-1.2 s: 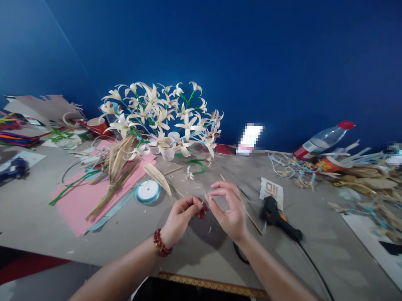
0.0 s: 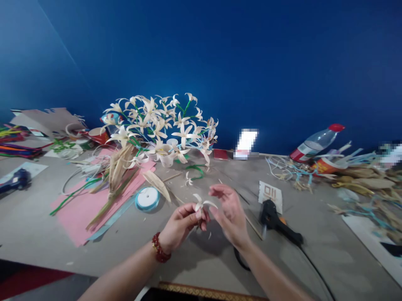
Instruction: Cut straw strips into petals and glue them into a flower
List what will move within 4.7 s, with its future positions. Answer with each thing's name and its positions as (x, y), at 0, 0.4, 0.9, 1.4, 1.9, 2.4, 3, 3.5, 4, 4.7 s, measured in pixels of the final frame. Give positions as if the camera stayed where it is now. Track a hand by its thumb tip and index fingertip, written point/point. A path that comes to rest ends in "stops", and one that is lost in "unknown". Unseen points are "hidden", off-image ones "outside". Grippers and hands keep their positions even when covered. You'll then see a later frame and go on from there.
small cream straw flower: (202, 206) (205, 217) (208, 221) (209, 221) (209, 220) (199, 205) (194, 199) (199, 206) (207, 218) (181, 201)
left hand: (202, 213)/(203, 219) (203, 220)/(204, 225) (204, 222)/(208, 227) (206, 221)/(209, 225) (205, 220)/(207, 226) (200, 211)/(202, 216) (196, 206)/(198, 210) (198, 211)/(199, 216) (205, 222)/(210, 227) (181, 204)/(186, 207)
right hand: (212, 207)/(215, 191) (207, 221)/(208, 214) (207, 223)/(206, 218) (206, 223)/(207, 218) (207, 223)/(207, 218) (213, 210)/(211, 198) (235, 190)/(232, 203) (236, 215)/(232, 212) (208, 227)/(204, 228) (215, 220)/(211, 217)

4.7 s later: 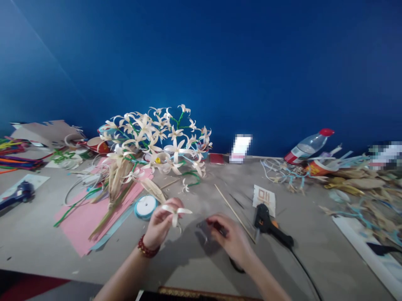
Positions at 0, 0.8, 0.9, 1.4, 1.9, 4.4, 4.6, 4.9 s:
small cream straw flower: (176, 213) (175, 229) (184, 239) (196, 217) (198, 223) (188, 214) (190, 218) (189, 217)
curved straw petal: (204, 237) (213, 226) (215, 225) (220, 218) (207, 239) (187, 239) (187, 243) (188, 236)
left hand: (176, 217)/(181, 219) (171, 224)/(178, 227) (182, 235)/(189, 240) (194, 222)/(197, 226) (197, 230)/(200, 232) (189, 219)/(189, 223) (189, 224)/(190, 226) (188, 224)/(190, 226)
right hand: (210, 227)/(206, 225) (188, 222)/(186, 223) (202, 211)/(199, 212) (223, 217)/(223, 219) (209, 229)/(213, 231) unknown

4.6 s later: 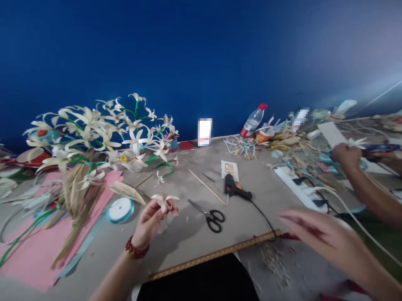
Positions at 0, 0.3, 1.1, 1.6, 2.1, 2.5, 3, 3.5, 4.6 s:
small cream straw flower: (165, 202) (164, 202) (166, 200) (171, 200) (165, 205) (163, 205) (173, 211) (178, 208) (167, 199)
black hot glue gun: (235, 189) (234, 189) (244, 176) (254, 185) (212, 214) (209, 208) (192, 192) (196, 195) (192, 215)
left hand: (165, 208)/(166, 209) (164, 208)/(166, 209) (166, 205)/(167, 208) (169, 207)/(171, 209) (165, 210)/(170, 212) (164, 211)/(169, 214) (171, 217)/(174, 220) (176, 213)/(178, 214) (169, 205)/(171, 208)
right hand: (290, 227)/(286, 222) (240, 192)/(235, 185) (247, 181)/(242, 176) (243, 191)/(241, 191) (203, 221)/(203, 223) (199, 215)/(200, 217) (177, 210)/(178, 206) (178, 209)/(182, 204) (187, 219)/(187, 217)

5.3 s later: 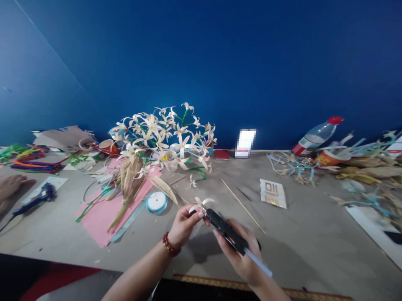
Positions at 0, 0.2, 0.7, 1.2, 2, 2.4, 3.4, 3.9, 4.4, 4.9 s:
black hot glue gun: (227, 232) (227, 232) (227, 232) (227, 233) (226, 233) (224, 239) (279, 217) stops
curved straw petal: hidden hidden hidden hidden hidden hidden (206, 235) (214, 225) stops
left hand: (203, 215)/(203, 215) (203, 214)/(204, 216) (203, 214)/(204, 215) (203, 214)/(204, 216) (203, 214)/(204, 216) (203, 213)/(203, 217) (199, 216)/(203, 220) (200, 222)/(204, 225) stops
right hand: (219, 233)/(219, 234) (219, 233)/(220, 234) (219, 233)/(220, 235) (219, 233)/(220, 235) (219, 235)/(221, 235) (217, 245)/(218, 239) (234, 220)/(230, 216) (213, 214)/(214, 221) (212, 214)/(212, 220) (214, 212)/(216, 216)

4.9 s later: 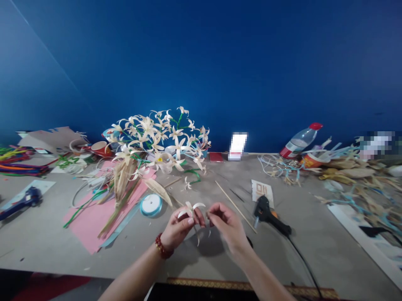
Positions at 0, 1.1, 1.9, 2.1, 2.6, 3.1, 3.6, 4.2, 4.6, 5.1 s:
small cream straw flower: (192, 212) (196, 207) (197, 208) (197, 208) (198, 214) (201, 219) stops
curved straw petal: (209, 227) (202, 205) (203, 205) (204, 205) (204, 217) (207, 224) stops
left hand: (193, 220)/(196, 223) (197, 216)/(196, 220) (197, 216)/(197, 221) (197, 216)/(197, 221) (198, 220)/(200, 224) (202, 224)/(203, 229) stops
right hand: (208, 212)/(210, 216) (205, 207)/(203, 207) (206, 208)/(203, 208) (206, 208)/(202, 208) (211, 219)/(210, 215) (206, 222)/(206, 220) stops

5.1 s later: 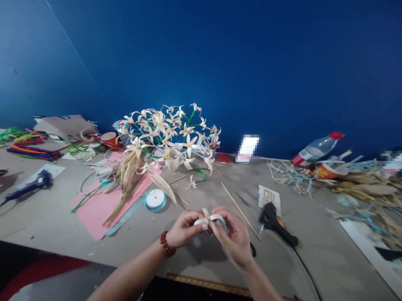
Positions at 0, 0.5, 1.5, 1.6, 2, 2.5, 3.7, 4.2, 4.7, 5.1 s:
small cream straw flower: (209, 220) (209, 221) (206, 212) (210, 216) (218, 223) (221, 222) (257, 192) (227, 197) (252, 189) (230, 195)
curved straw petal: (214, 227) (214, 227) (210, 217) (216, 221) (225, 228) (228, 226) hidden hidden hidden hidden
left hand: (209, 227)/(210, 232) (209, 227)/(209, 232) (206, 216)/(210, 219) (211, 222)/(214, 224) (219, 231)/(223, 234) (220, 233)/(224, 235) (143, 206)/(146, 203) (202, 230)/(204, 213) (213, 238)/(211, 238) (112, 211)/(116, 208)
right hand: (213, 222)/(213, 224) (214, 223)/(213, 224) (217, 226)/(214, 219) (213, 230)/(210, 223) (215, 235)/(213, 231) (219, 236)/(218, 233) (255, 208)/(254, 208) (230, 212)/(229, 211) (247, 205)/(243, 204) (234, 209)/(236, 210)

